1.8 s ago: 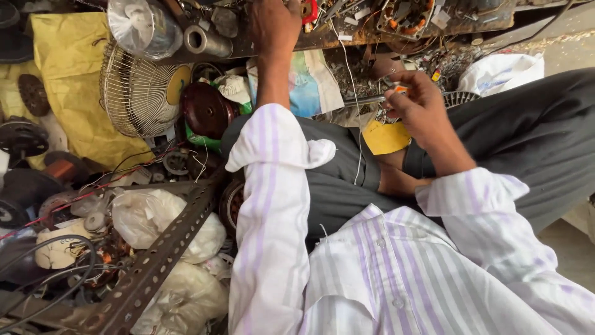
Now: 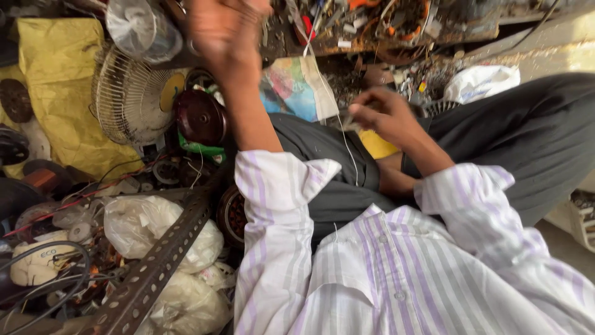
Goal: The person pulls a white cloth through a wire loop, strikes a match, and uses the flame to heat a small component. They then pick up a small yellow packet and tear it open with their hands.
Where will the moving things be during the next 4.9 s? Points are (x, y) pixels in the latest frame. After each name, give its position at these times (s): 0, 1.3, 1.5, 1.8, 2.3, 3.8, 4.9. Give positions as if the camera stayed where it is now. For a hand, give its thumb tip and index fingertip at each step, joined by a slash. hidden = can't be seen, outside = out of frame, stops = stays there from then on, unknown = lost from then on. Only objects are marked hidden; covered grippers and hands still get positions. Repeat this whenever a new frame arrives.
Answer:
white thread spool: hidden (399, 58) (336, 7) (292, 1) (394, 140) (412, 74) hidden
left hand: (261, 8)/outside (385, 52)/(383, 21) (348, 21)/outside (306, 3)/outside (388, 117)/(400, 93) (402, 71)/(409, 44) (417, 16)/outside
right hand: (353, 109)/(356, 107) (408, 99)/(406, 99) (393, 122)/(382, 118) (433, 170)/(414, 160) outside/(583, 65) (426, 54)/(427, 55) (450, 47)/(460, 12)

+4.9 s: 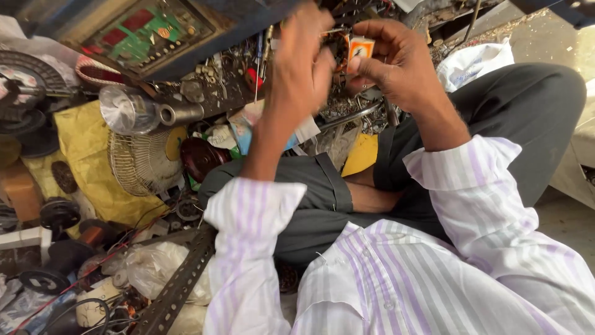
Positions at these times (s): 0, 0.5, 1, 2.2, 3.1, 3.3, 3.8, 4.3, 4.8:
small orange and yellow matchbox: (360, 52) (307, 71) (310, 66) (349, 35) (325, 81) (324, 81) (318, 78) (324, 81) (324, 81)
left hand: (317, 46)/(318, 15) (322, 88)/(292, 55) (301, 100)/(265, 68) (251, 72)/(239, 69) (334, 94)/(317, 68) (330, 94)/(313, 68) (323, 87)/(310, 68) (323, 91)/(316, 76) (320, 90)/(318, 82)
right hand: (350, 65)/(352, 32) (318, 94)/(305, 59) (314, 92)/(311, 56) (346, 41)/(352, 29) (348, 61)/(323, 64) (342, 68)/(319, 65) (329, 87)/(325, 67) (330, 86)/(331, 77) (330, 86)/(332, 81)

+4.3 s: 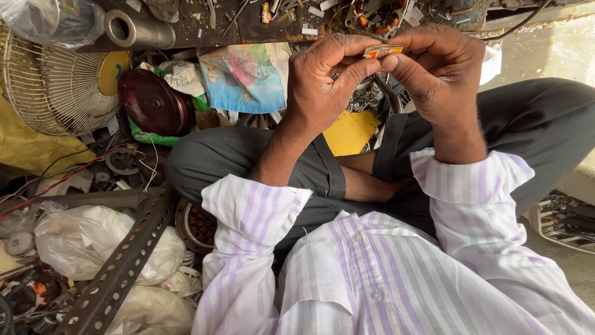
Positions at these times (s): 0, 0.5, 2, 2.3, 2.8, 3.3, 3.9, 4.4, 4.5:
small orange and yellow matchbox: (382, 51) (382, 52) (385, 50) (379, 56) (396, 46) (395, 44) (388, 36) (385, 42) (384, 44)
left hand: (376, 65)/(375, 41) (373, 62)/(373, 49) (374, 55)/(369, 55) (368, 46)/(373, 44) (375, 57)/(382, 24) (390, 68)/(395, 45) (378, 59)/(376, 47) (374, 54)/(367, 22) (373, 54)/(367, 28)
right hand: (388, 60)/(393, 49) (386, 61)/(391, 54) (384, 55)/(390, 53) (399, 40)/(393, 37) (414, 25)/(416, 26) (416, 26)/(417, 27) (396, 56)/(402, 40) (396, 51)/(403, 33) (395, 49)/(402, 39)

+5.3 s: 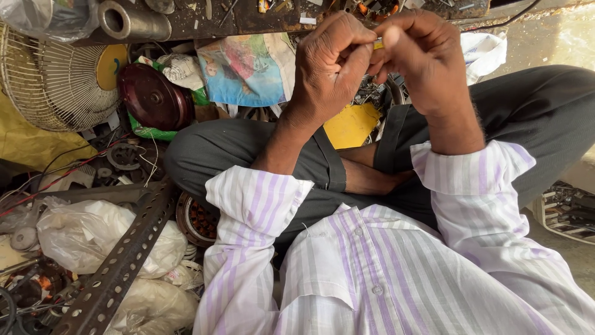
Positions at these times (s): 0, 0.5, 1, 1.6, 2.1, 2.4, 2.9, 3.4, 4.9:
small orange and yellow matchbox: (377, 43) (379, 37) (385, 28) (385, 32) (377, 43) (382, 35) (382, 37) (382, 27) (385, 27)
left hand: (366, 40)/(370, 40) (375, 45)/(379, 29) (377, 39)/(374, 15) (376, 40)/(377, 25) (368, 38)/(378, 26) (374, 39)/(374, 26) (375, 35)/(374, 30) (385, 39)/(384, 22) (380, 33)/(380, 18)
right hand: (389, 36)/(384, 35) (392, 28)/(386, 30) (401, 26)/(391, 15) (393, 32)/(385, 24) (392, 33)/(383, 24) (388, 35)/(385, 31) (384, 37)/(387, 37) (396, 22)/(394, 25) (391, 35)/(395, 20)

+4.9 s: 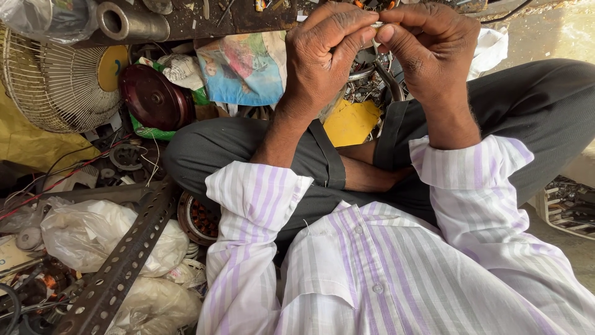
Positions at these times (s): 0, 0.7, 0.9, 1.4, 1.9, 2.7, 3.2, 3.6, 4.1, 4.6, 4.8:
small orange and yellow matchbox: (377, 24) (388, 24) (388, 22) (386, 21) (413, 62) (428, 60) (421, 60) (416, 64) (420, 84) (414, 88) (421, 78)
left hand: (373, 31)/(372, 16) (377, 28)/(380, 13) (374, 27)/(377, 16) (377, 28)/(376, 14) (406, 61)/(410, 51) (416, 66)/(423, 54) (411, 63)/(417, 50) (409, 63)/(411, 52) (422, 82)/(426, 72) (416, 88)/(413, 83) (411, 74)/(410, 69)
right hand: (384, 32)/(387, 17) (377, 34)/(391, 5) (383, 35)/outside (388, 32)/(397, 10) (515, 34)/outside (512, 38)/outside (504, 41)/outside (496, 43)/outside (551, 10)/outside (529, 16)/outside (502, 7)/outside

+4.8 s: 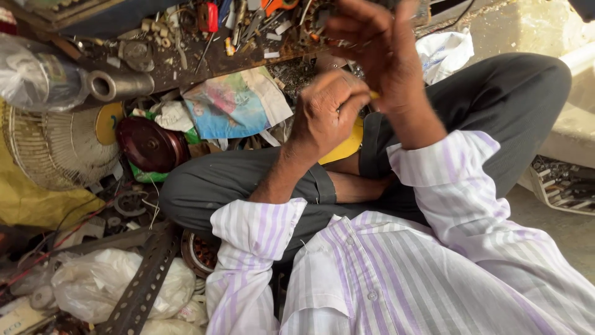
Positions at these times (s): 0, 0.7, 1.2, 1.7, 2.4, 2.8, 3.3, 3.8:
small orange and yellow matchbox: (373, 95) (331, 56) (329, 60) (328, 53) (325, 52) (328, 54) (324, 54) (323, 50)
left hand: (364, 92)/(361, 89) (324, 67)/(320, 53) (321, 62)/(320, 49) (326, 62)/(323, 49) (323, 60)/(321, 45) (324, 62)/(324, 51) (316, 62)/(317, 46) (311, 56)/(310, 45)
right hand: (418, 28)/(348, 9) (338, 63)/(334, 47) (336, 63)/(333, 50) (340, 60)/(336, 51) (340, 56)/(336, 47) (336, 59)/(333, 49) (333, 57)/(330, 49) (336, 56)/(337, 43)

